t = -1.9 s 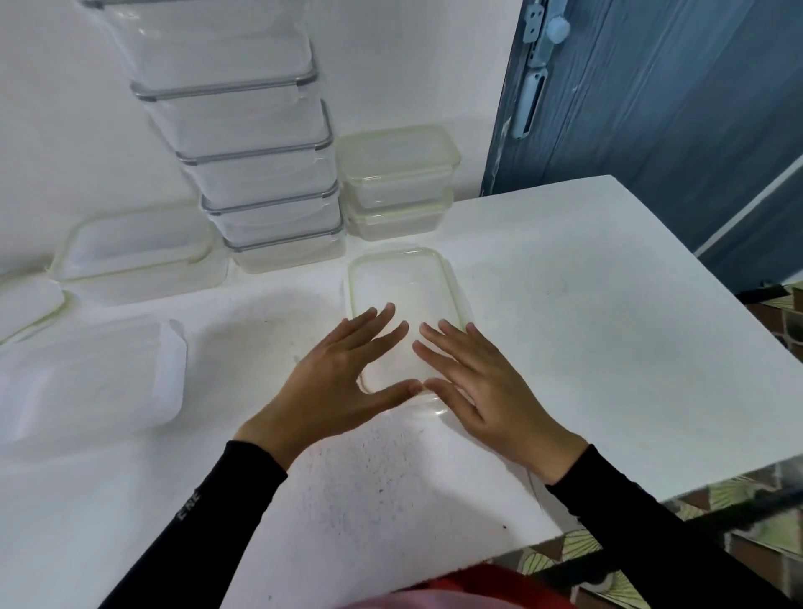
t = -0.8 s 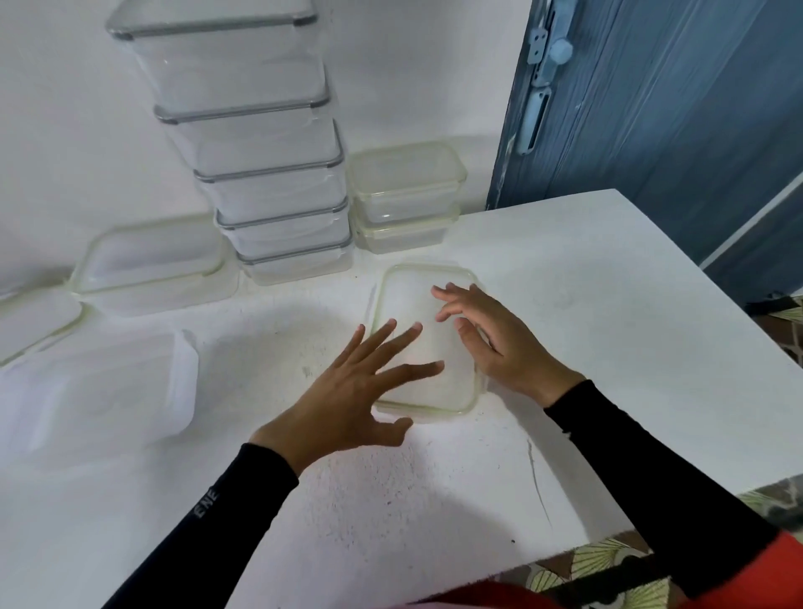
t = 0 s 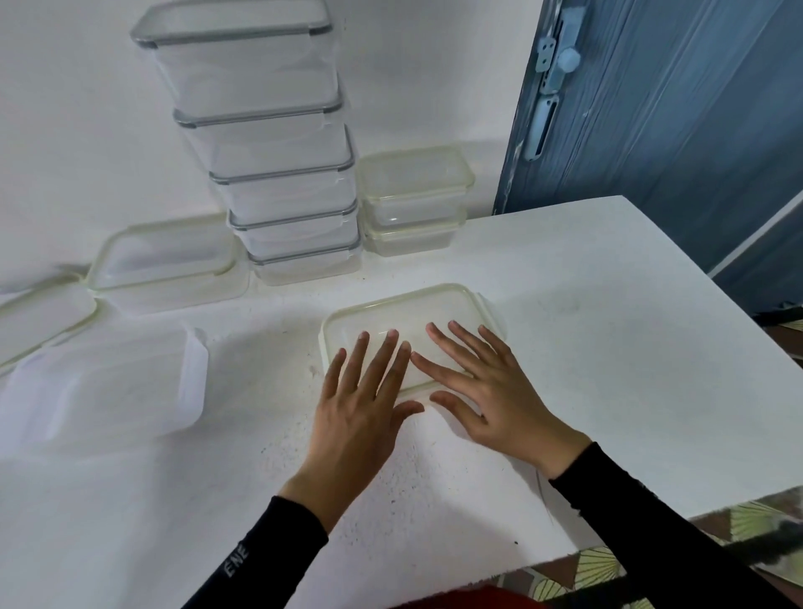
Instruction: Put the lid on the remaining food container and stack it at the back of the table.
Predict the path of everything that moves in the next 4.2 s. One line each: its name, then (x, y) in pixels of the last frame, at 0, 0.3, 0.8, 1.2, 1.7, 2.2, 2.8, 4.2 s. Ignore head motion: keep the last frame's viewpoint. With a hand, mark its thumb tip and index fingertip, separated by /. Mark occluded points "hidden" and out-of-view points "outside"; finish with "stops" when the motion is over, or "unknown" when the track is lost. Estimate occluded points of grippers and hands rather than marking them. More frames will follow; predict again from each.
clear food container with green-rimmed lid: (412, 347) (410, 347) (409, 341) (383, 338) (380, 340) (380, 338) (355, 342) (141, 228)
clear green-rimmed lid: (38, 321) (38, 321) (38, 321) (38, 321) (38, 321) (38, 321) (38, 321) outside
left hand: (417, 403)/(397, 348) (413, 400)/(395, 349) (394, 391)/(397, 340) (358, 365)/(358, 331) (405, 416)/(374, 348) (403, 411)/(376, 348) (318, 385)/(268, 322) (31, 354)/(25, 340)
right hand: (432, 388)/(415, 347) (430, 386)/(417, 349) (415, 387)/(417, 343) (419, 397)/(401, 366) (413, 404)/(393, 366) (411, 402)/(393, 366) (370, 401)/(416, 330) (89, 363)/(106, 354)

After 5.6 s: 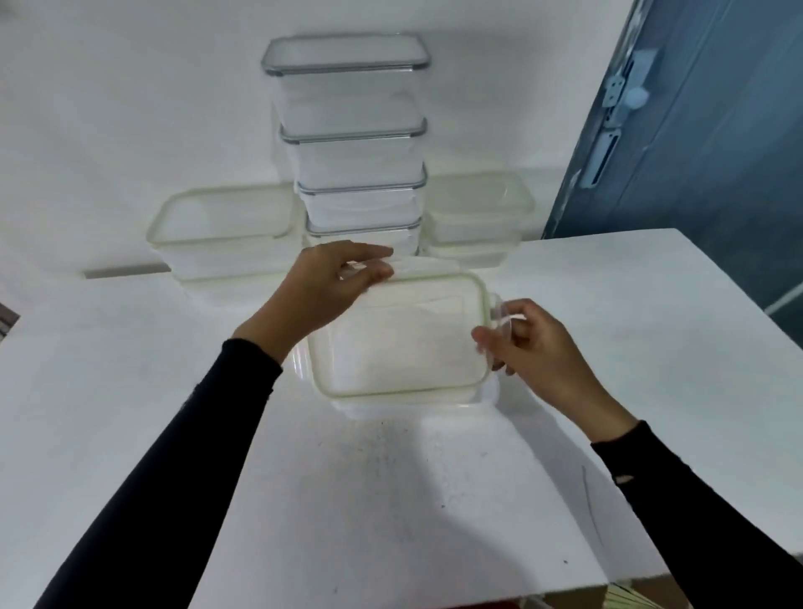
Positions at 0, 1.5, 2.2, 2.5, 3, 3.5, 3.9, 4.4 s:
clear plastic container base: (404, 364) (399, 357) (396, 349) (396, 348) (396, 346) (402, 362) (411, 362) (410, 362)
clear green-rimmed lid: (399, 335) (400, 341) (397, 338) (397, 338) (397, 337) (402, 354) (412, 352) (411, 353)
left hand: (387, 267)/(392, 252) (333, 335)/(305, 321) (400, 394)/(387, 339) (401, 390)/(386, 341) (399, 389)/(386, 339) (395, 372)/(394, 331) (390, 384)/(399, 367) (411, 434)/(403, 374)
right hand: (474, 330)/(487, 317) (473, 324)/(491, 306) (419, 389)/(410, 350) (419, 387)/(412, 350) (420, 365)/(410, 347) (449, 348)/(441, 336) (428, 414)/(454, 351) (426, 425)/(414, 389)

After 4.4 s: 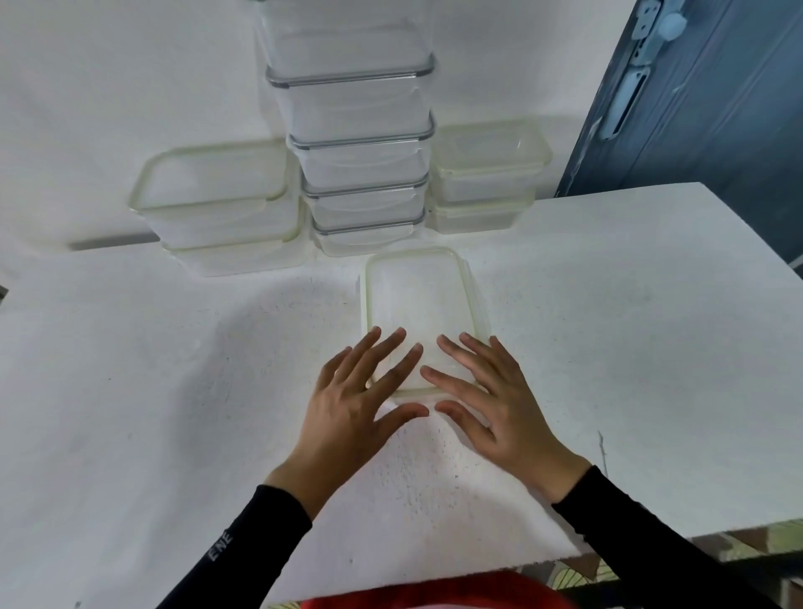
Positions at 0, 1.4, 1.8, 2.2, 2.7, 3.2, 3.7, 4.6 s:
clear plastic container base: (422, 331) (410, 321) (408, 320) (411, 320) (389, 317) (389, 319) (385, 319) (197, 241)
clear green-rimmed lid: (422, 321) (410, 309) (408, 309) (411, 309) (389, 309) (388, 309) (385, 311) (191, 223)
left hand: (423, 405)/(413, 344) (404, 366)/(397, 321) (402, 362)/(396, 321) (388, 355)/(406, 325) (404, 372)/(391, 319) (410, 385)/(387, 318) (411, 380)/(393, 328) (154, 295)/(82, 229)
right hand: (438, 397)/(424, 360) (434, 358)/(420, 340) (431, 358)/(421, 338) (462, 327)/(445, 315) (429, 387)/(405, 354) (423, 382)/(403, 353) (431, 362)/(419, 346) (237, 295)/(277, 228)

